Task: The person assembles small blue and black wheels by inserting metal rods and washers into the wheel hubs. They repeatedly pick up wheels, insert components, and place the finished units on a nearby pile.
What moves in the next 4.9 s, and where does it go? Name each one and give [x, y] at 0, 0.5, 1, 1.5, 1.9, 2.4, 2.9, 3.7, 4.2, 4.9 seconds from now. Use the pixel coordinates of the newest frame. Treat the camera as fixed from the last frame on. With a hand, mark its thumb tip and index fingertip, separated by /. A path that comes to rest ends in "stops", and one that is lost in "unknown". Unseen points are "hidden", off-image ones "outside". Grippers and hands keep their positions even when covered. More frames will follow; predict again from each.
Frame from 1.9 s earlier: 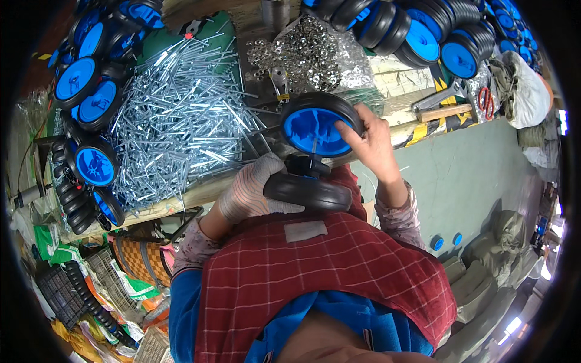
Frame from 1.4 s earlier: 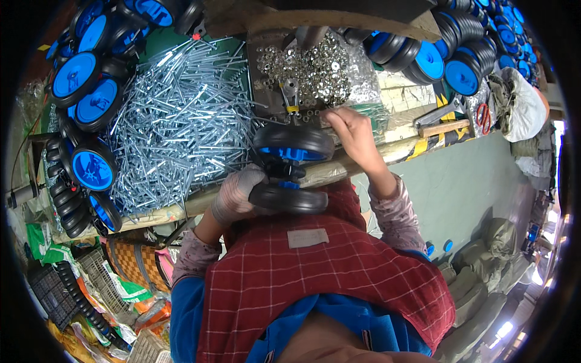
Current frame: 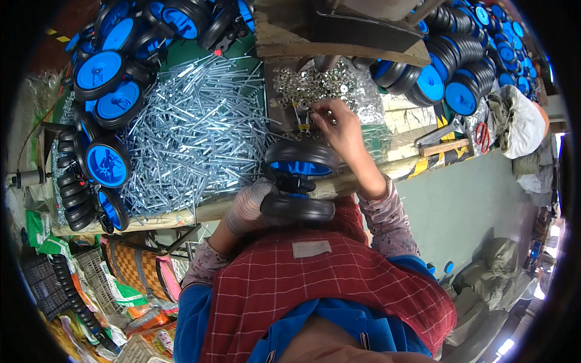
blue wheel with axle and bracket: [298, 207] [300, 207] [298, 188] [309, 94] [318, 100] hidden hidden hidden hidden hidden
blue and black wheel: [300, 159] [301, 158] [300, 144] [306, 128] [314, 132] hidden hidden hidden hidden hidden
blue wheel with axle and bracket: hidden hidden hidden hidden hidden [186, 17] [227, 104] [320, 212] [326, 225] [301, 221]
blue and black wheel: hidden hidden hidden hidden hidden hidden [435, 103] [430, 95] [351, 154] [303, 168]
left hand: [289, 217]/[279, 201] [294, 218]/[284, 203] [290, 201]/[273, 171] [292, 75]/[286, 72] [277, 98]/[293, 69] [226, 28]/[237, 19] [210, 122]/[206, 90] [302, 227]/[305, 201] [312, 239]/[306, 211] [283, 229]/[281, 212]
right hand: [315, 118]/[316, 108] [309, 114]/[315, 107] [327, 134]/[330, 118] [328, 101]/[320, 100] [330, 110]/[320, 109] [497, 95]/[494, 87] [427, 106]/[444, 97] [426, 106]/[439, 89] [389, 152]/[365, 132] [326, 137]/[323, 135]

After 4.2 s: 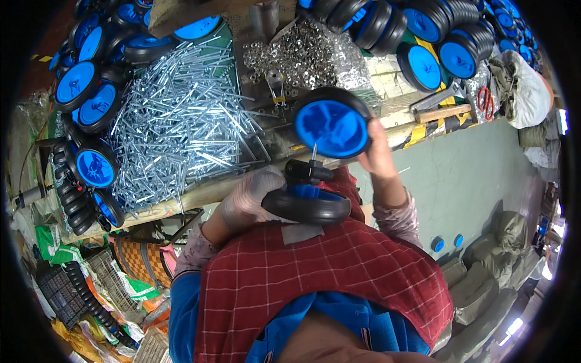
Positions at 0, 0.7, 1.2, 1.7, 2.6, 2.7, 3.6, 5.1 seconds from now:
blue wheel with axle and bracket: [306, 204] [283, 200] [268, 194] [272, 192] [280, 58] [280, 58] hidden hidden
blue and black wheel: [332, 123] [282, 144] [273, 141] [280, 140] [279, 97] [279, 97] hidden hidden
blue wheel with axle and bracket: [198, 27] [198, 27] [198, 27] [198, 27] [198, 27] [198, 27] [181, 59] [277, 193]
blue and black wheel: [419, 66] [419, 66] [419, 66] [419, 66] [419, 66] [419, 66] [421, 68] [285, 141]
left hand: [294, 219]/[283, 190] [268, 210]/[262, 192] [259, 205]/[248, 186] [266, 204]/[252, 184] [252, 72]/[252, 35] [252, 82]/[254, 38] [183, 56]/[168, 37] [269, 207]/[259, 180]
right hand: [374, 118]/[348, 98] [305, 108]/[302, 106] [305, 114]/[305, 106] [292, 82]/[290, 77] [303, 65]/[292, 65] [303, 65]/[292, 65] [408, 76]/[424, 61] [297, 82]/[295, 76]

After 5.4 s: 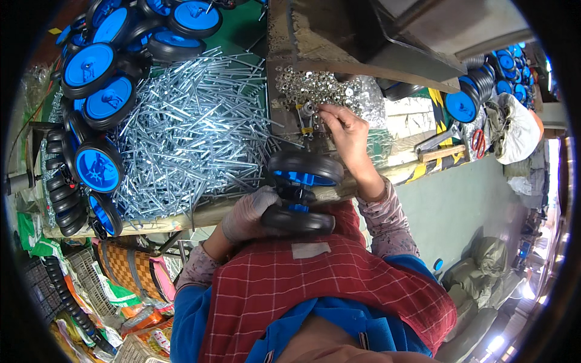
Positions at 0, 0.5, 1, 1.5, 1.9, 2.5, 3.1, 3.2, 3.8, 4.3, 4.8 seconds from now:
blue wheel with axle and bracket: [299, 221] [313, 86] [318, 90] hidden hidden hidden hidden hidden hidden hidden hidden
blue and black wheel: [305, 169] [306, 128] [310, 128] hidden hidden hidden hidden hidden hidden hidden hidden
blue wheel with axle and bracket: [176, 45] [176, 45] [176, 45] [179, 49] [254, 151] [325, 220] [300, 215] [301, 214] [300, 186] [314, 88] [423, 111]
blue and black wheel: hidden hidden hidden hidden [408, 109] [332, 156] [307, 162] [307, 162] [307, 140] [304, 124] [424, 143]
left hand: [287, 232]/[280, 204] [300, 82]/[295, 72] [291, 98]/[296, 67] [174, 54]/[163, 42] [238, 168]/[251, 139] [308, 231]/[309, 201] [288, 224]/[283, 197] [289, 225]/[283, 198] [295, 195]/[278, 163] [294, 99]/[295, 67] [210, 29]/[200, 13]
right hand: [326, 114]/[323, 108] [332, 101]/[323, 95] [330, 109]/[324, 97] [454, 83]/[457, 61] [414, 103]/[424, 99] [341, 169]/[350, 145] [326, 114]/[327, 111] [321, 108]/[321, 108] [331, 132]/[330, 123] [330, 92]/[319, 87] [446, 113]/[440, 101]

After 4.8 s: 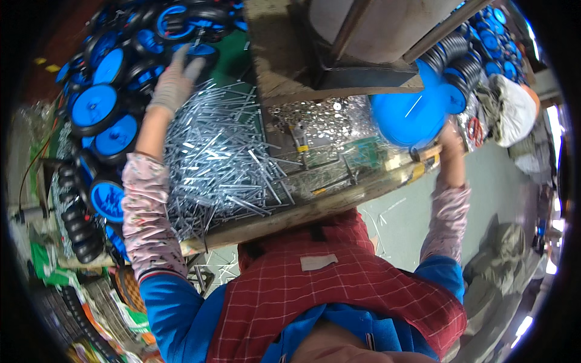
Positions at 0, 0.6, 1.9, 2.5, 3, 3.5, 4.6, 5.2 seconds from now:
blue wheel with axle and bracket: [197, 57] [222, 148] [318, 239] [303, 236] [298, 229] [299, 223] hidden hidden
blue and black wheel: [397, 121] [396, 123] [325, 172] [302, 186] [298, 182] [297, 174] hidden hidden
blue wheel with axle and bracket: hidden hidden [201, 68] [201, 68] [201, 68] [201, 68] [213, 61] [219, 102]
left hand: [200, 65]/[188, 49] [230, 159]/[227, 129] [297, 247]/[302, 221] [282, 239]/[285, 228] [287, 238]/[282, 218] [292, 233]/[279, 207] [209, 80]/[223, 57] [205, 119]/[207, 93]
right hand: [434, 108]/[426, 97] [391, 138]/[402, 116] [352, 179]/[333, 153] [324, 134]/[322, 128] [310, 123]/[308, 122] [318, 133]/[314, 130] [461, 63]/[462, 49] [402, 85]/[411, 74]

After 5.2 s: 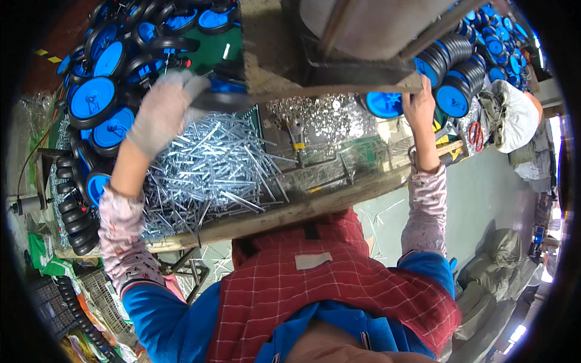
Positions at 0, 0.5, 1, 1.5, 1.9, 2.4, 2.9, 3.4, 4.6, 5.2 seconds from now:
blue wheel with axle and bracket: [218, 96] [328, 233] [319, 225] [298, 226] [300, 226] [302, 225] [302, 126] [303, 102] hidden hidden
blue and black wheel: [386, 103] [344, 156] [326, 165] [302, 177] [305, 179] [305, 178] [303, 159] [300, 141] hidden hidden
blue wheel with axle and bracket: hidden hidden hidden hidden hidden hidden hidden [167, 50] [309, 215] [324, 232]
blue and black wheel: hidden [388, 95] [388, 95] [388, 95] [388, 95] [388, 95] [388, 95] [388, 95] [388, 92] [329, 175]
left hand: [203, 113]/[205, 87] [318, 248]/[312, 221] [319, 242]/[317, 208] [289, 236]/[286, 215] [291, 239]/[281, 217] [292, 238]/[283, 211] [288, 133]/[279, 113] [278, 123]/[278, 82] [279, 221]/[288, 203] [312, 241]/[306, 211]
right hand: [405, 86]/[414, 76] [367, 152]/[368, 143] [344, 161]/[348, 146] [341, 135]/[341, 129] [326, 121]/[325, 114] [312, 127]/[309, 118] [325, 123]/[320, 113] [319, 116]/[310, 113] [404, 96]/[413, 98] [339, 163]/[346, 149]

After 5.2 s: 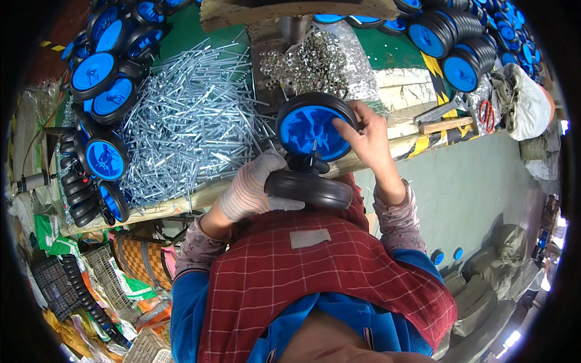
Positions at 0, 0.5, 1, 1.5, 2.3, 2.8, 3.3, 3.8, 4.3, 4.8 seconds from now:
blue wheel with axle and bracket: [309, 189] [287, 188] [286, 186] [280, 148] [297, 80] hidden hidden hidden hidden hidden
blue and black wheel: [317, 128] [286, 130] [281, 128] [280, 101] hidden hidden hidden hidden hidden hidden
blue wheel with axle and bracket: hidden hidden hidden hidden hidden outside [205, 37] [260, 141] [307, 187] [291, 192]
blue and black wheel: hidden hidden hidden hidden hidden hidden hidden [360, 109] [315, 121] [295, 137]
left hand: [303, 205]/[295, 170] [281, 200]/[273, 178] [282, 202]/[277, 177] [280, 162]/[260, 125] [263, 65]/[270, 55] [217, 12]/[220, 3] [200, 58]/[196, 42] [246, 167]/[251, 151] [295, 205]/[287, 168] [279, 194]/[271, 175]
right hand: [335, 123]/[343, 110] [314, 109]/[314, 99] [306, 83]/[306, 87] [321, 106]/[321, 98] [336, 85]/[331, 73] [412, 13]/[417, 8] [394, 44]/[403, 35] [385, 107]/[379, 96] [330, 125]/[331, 104] [314, 100]/[312, 92]

